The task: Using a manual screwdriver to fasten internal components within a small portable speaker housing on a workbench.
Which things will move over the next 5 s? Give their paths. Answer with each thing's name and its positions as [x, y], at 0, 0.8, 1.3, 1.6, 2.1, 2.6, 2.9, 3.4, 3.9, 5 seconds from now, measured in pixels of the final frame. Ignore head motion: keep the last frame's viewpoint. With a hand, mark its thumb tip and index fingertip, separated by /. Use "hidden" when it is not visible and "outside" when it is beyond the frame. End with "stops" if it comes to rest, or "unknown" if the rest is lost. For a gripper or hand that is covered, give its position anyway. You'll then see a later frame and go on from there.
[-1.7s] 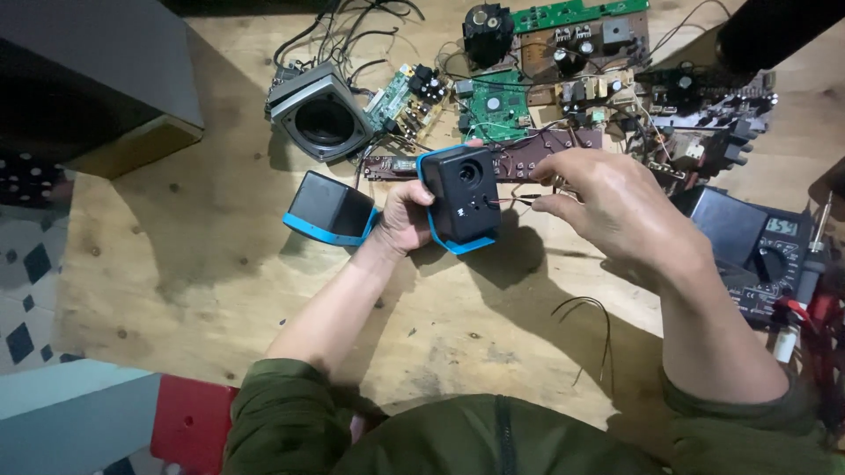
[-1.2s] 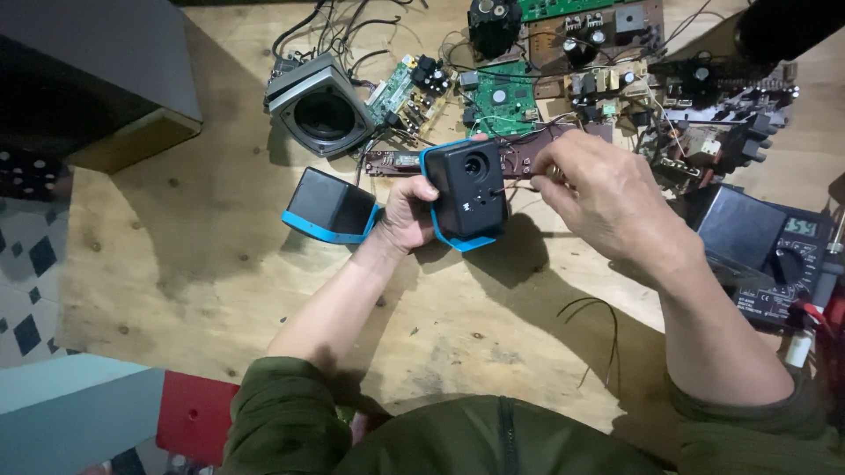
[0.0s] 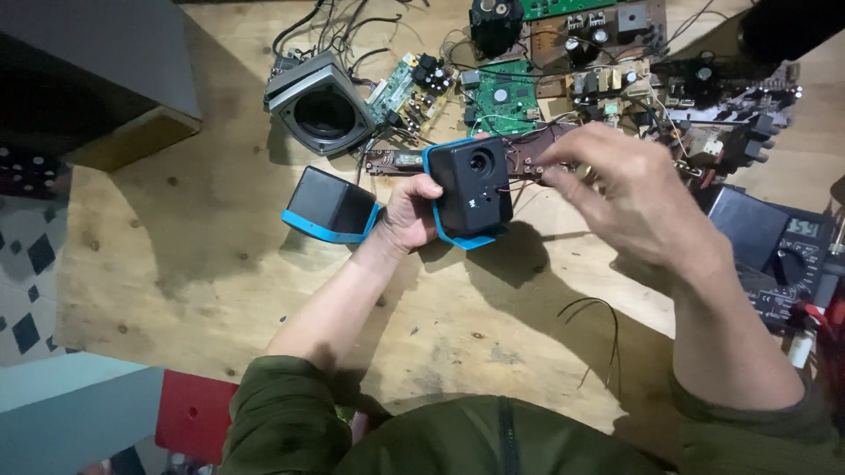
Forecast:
clear-handled screwdriver: [570, 166] [559, 207] [576, 170] [591, 170] [591, 167] [586, 170] [579, 175] [578, 176] [643, 178] [557, 182]
right hand: [547, 176]/[541, 162] [535, 230]/[525, 228] [546, 179]/[537, 178] [562, 192]/[546, 179] [555, 183]/[541, 164] [554, 179]/[546, 175] [555, 185]/[552, 180] [550, 185]/[551, 181] [692, 179]/[641, 171] [566, 173]/[551, 184]

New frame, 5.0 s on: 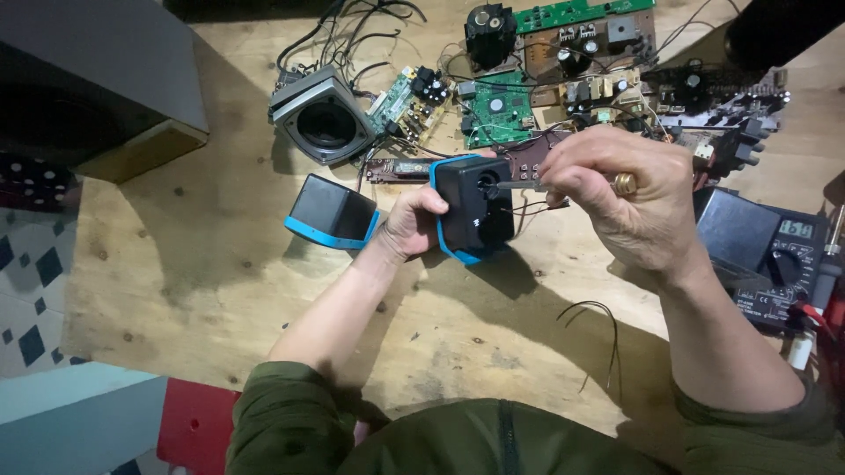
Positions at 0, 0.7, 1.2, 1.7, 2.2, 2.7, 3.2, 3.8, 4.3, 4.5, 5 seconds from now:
clear-handled screwdriver: [548, 185] [545, 173] [538, 174] [565, 165] [538, 174] [591, 180] [511, 184] [500, 185] [494, 186] stops
left hand: [445, 207]/[489, 159] [443, 205]/[484, 165] [443, 206]/[481, 182] [447, 203]/[481, 183] [444, 185]/[475, 177] [436, 175]/[478, 168] [428, 169]/[481, 174] stops
right hand: [555, 175]/[543, 187] [551, 181]/[540, 154] [541, 180]/[543, 166] [588, 145]/[592, 129] [525, 179]/[517, 172] [589, 184]/[595, 157] [519, 175]/[519, 162] [507, 175]/[508, 163] [494, 178]/[503, 165] [491, 184]/[506, 169] [496, 196]/[510, 183]

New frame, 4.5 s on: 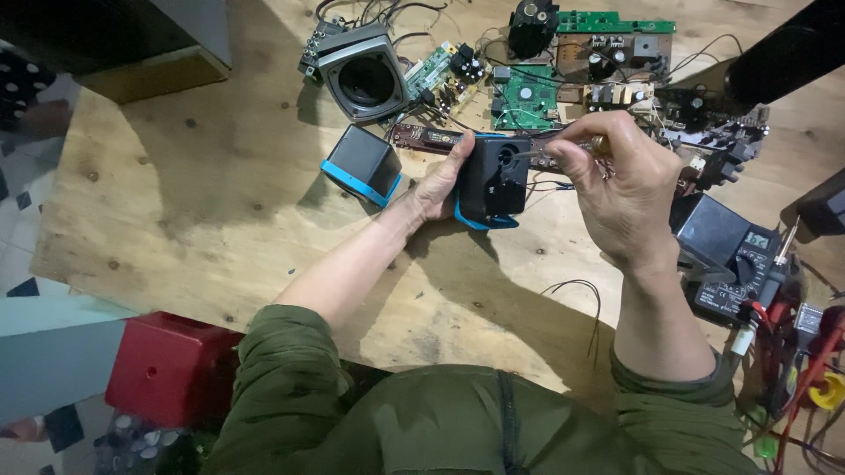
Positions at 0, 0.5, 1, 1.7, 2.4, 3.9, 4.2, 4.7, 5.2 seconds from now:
clear-handled screwdriver: [549, 150] [546, 156] [563, 156] [564, 149] [559, 151] [582, 159] [570, 157] [564, 157] [561, 155]
right hand: [553, 147]/[565, 138] [552, 160]/[564, 152] [580, 145]/[590, 152] [575, 148]/[594, 124] [574, 144]/[586, 134] [596, 144]/[612, 142] [584, 145]/[593, 148] [578, 144]/[591, 146] [574, 144]/[587, 146]

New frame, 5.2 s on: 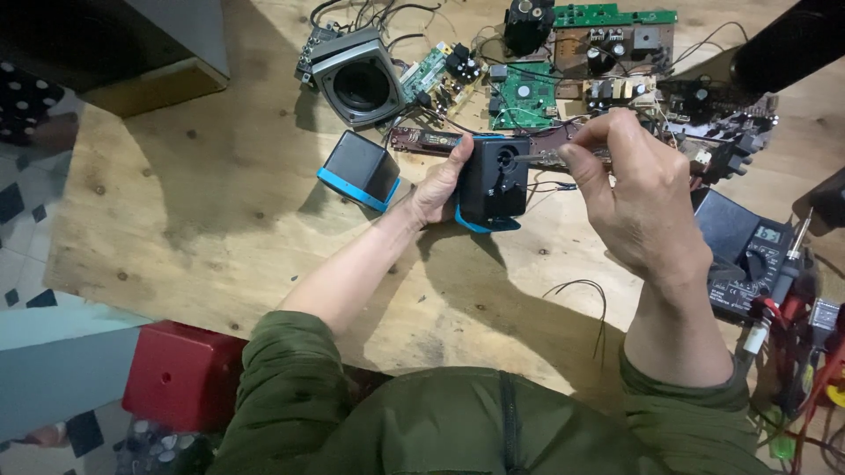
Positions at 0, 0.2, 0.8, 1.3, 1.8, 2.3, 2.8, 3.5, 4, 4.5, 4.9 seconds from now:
left hand: [466, 138]/[510, 151] [465, 137]/[509, 152] [467, 138]/[508, 151] [467, 138]/[511, 153] [467, 138]/[510, 156] [467, 138]/[511, 154] [468, 137]/[511, 153] [467, 136]/[506, 152] [469, 138]/[509, 156] [468, 137]/[494, 158] [467, 137]/[507, 153]
right hand: [568, 144]/[582, 146] [563, 145]/[580, 147] [566, 166]/[574, 153] [578, 158]/[593, 145] [563, 156]/[579, 151] [568, 154]/[583, 153] [569, 156]/[581, 154] [560, 162]/[581, 143] [552, 175]/[550, 145] [553, 156]/[557, 128] [563, 163]/[577, 146]

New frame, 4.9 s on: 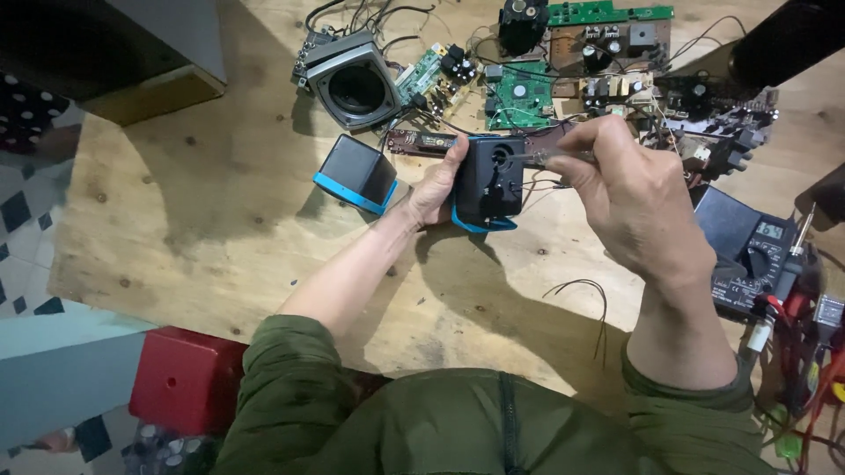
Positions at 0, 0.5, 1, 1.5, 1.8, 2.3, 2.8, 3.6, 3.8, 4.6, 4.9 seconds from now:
right hand: [555, 163]/[570, 146] [564, 160]/[570, 145] [558, 162]/[562, 143] [557, 171]/[549, 141] [554, 166]/[558, 148] [560, 168]/[565, 147] [561, 169]/[573, 152] [564, 162]/[575, 150] stops

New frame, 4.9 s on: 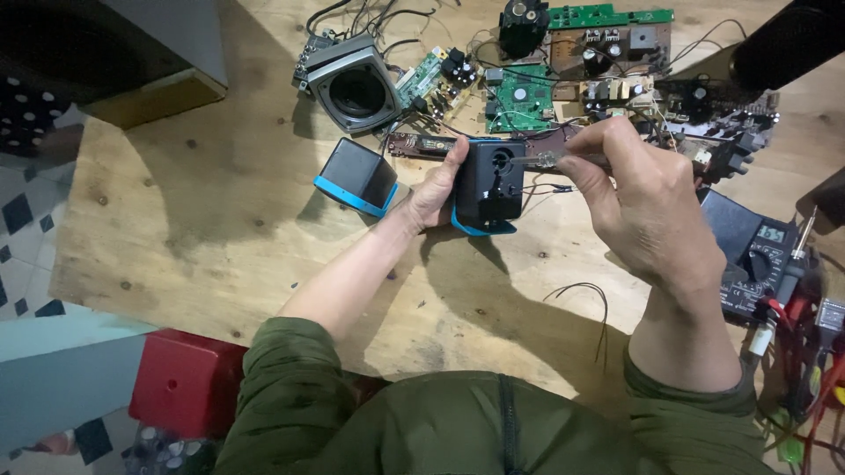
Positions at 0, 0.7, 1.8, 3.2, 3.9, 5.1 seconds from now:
clear-handled screwdriver: [552, 161] [550, 161] [554, 157] [552, 157] [567, 153] [554, 156]
right hand: [564, 161]/[576, 148] [563, 163]/[575, 148] [580, 140]/[584, 147] [572, 142]/[583, 149] [580, 154]/[588, 143] [564, 148]/[581, 145]

